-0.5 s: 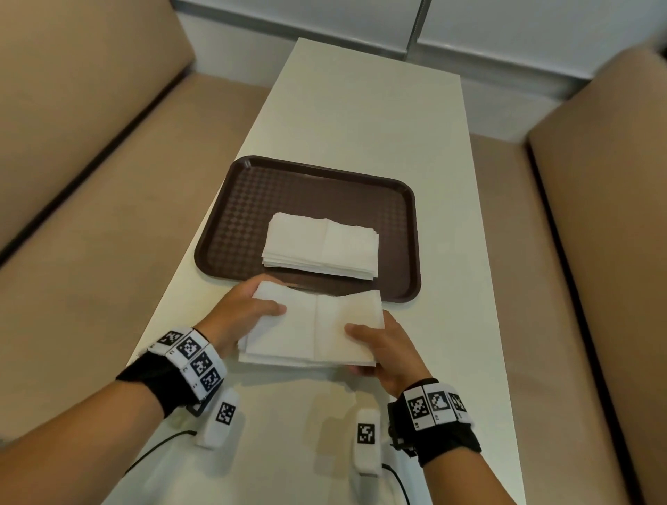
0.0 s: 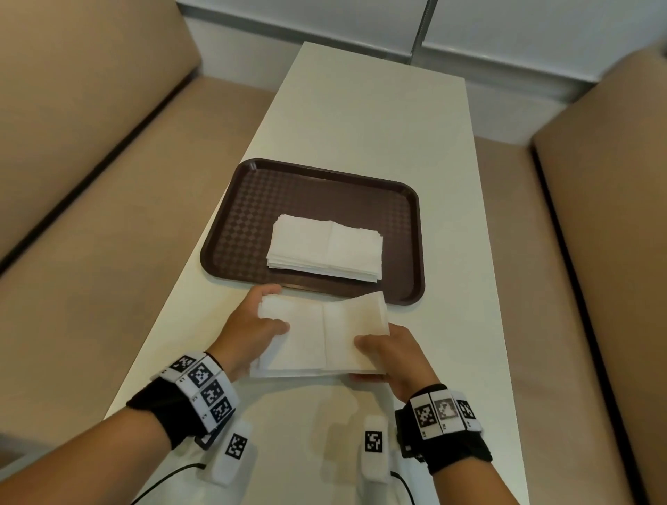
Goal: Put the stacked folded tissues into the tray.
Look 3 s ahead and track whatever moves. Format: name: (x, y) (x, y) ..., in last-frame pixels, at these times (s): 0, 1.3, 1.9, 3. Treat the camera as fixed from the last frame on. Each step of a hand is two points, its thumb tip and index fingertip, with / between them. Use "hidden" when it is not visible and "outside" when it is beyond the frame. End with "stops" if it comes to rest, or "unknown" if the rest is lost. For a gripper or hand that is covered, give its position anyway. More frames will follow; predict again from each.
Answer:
stack of folded white tissues: (322, 334) (334, 232) (332, 236) (331, 240)
left hand: (288, 323)/(282, 287) (291, 227)/(281, 199) (316, 260)/(325, 228) (323, 254)/(324, 228)
right hand: (359, 343)/(354, 332) (376, 245)/(389, 230) (360, 259)/(358, 247) (333, 269)/(348, 240)

